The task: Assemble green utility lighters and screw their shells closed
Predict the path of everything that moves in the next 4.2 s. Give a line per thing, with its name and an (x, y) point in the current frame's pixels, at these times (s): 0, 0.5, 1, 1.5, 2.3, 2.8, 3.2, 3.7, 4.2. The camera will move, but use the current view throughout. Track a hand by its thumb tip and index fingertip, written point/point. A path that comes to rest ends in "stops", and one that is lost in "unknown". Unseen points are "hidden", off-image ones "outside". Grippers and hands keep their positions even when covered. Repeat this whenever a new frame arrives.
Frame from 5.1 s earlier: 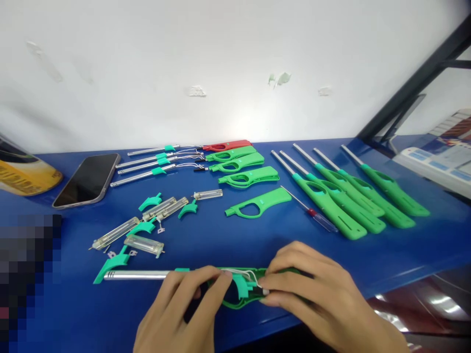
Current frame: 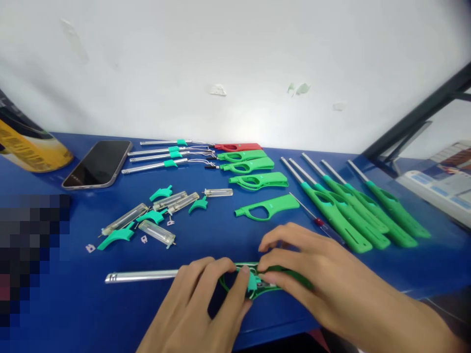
left hand: (225, 299)/(244, 276) (237, 296)/(246, 275) (232, 299)/(248, 275) (233, 298)/(244, 276) (233, 300)/(246, 277) (238, 306)/(245, 283) (230, 302)/(243, 285) (232, 304)/(245, 277) unknown
right hand: (265, 270)/(258, 278) (257, 263)/(263, 273) (259, 252)/(260, 266) (257, 247)/(256, 256) (266, 269)/(245, 269) (264, 269)/(252, 272) (271, 266)/(254, 273) (265, 248)/(253, 244) (212, 199)/(207, 193)

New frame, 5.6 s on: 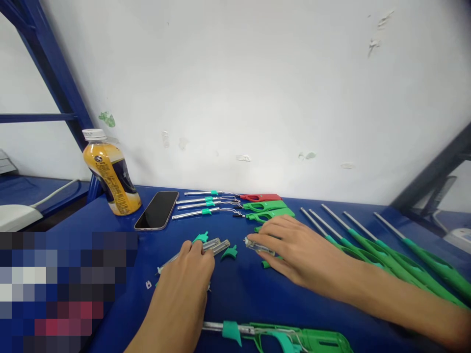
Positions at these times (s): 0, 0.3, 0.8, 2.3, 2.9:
clear plastic fuel tank: (260, 246) (269, 252) (280, 254) (278, 267) (280, 272)
left hand: (197, 264)/(207, 271) (193, 266)/(205, 273) (191, 264)/(195, 277) (249, 252)/(262, 260) (246, 257)/(254, 276)
right hand: (258, 251)/(246, 242) (271, 258)/(255, 248) (280, 260)/(265, 248) (275, 271)/(263, 259) (273, 280)/(264, 265)

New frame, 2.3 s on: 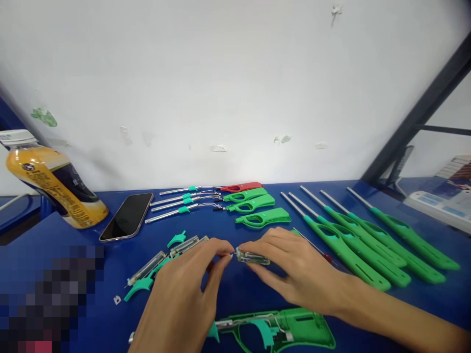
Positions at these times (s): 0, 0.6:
left hand: (219, 250)/(233, 256) (217, 255)/(225, 274)
right hand: (250, 263)/(238, 253) (247, 273)/(238, 259)

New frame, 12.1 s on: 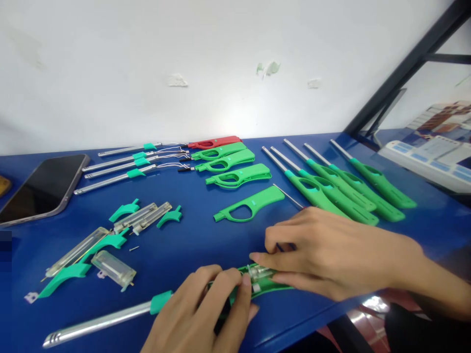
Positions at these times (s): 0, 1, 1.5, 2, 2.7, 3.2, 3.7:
open green utility lighter with metal barrel: (232, 289) (232, 289) (225, 291) (218, 293) (214, 296) (210, 301) (203, 309)
green lighter shell half: (250, 205) (250, 205) (248, 211) (244, 210) (243, 215) (251, 256) (238, 293)
right hand: (273, 281)/(257, 266) (272, 287)/(254, 264) (258, 216)/(240, 203) (268, 214)/(235, 208) (260, 227)/(236, 213) (273, 266)/(241, 254) (268, 309)/(239, 297)

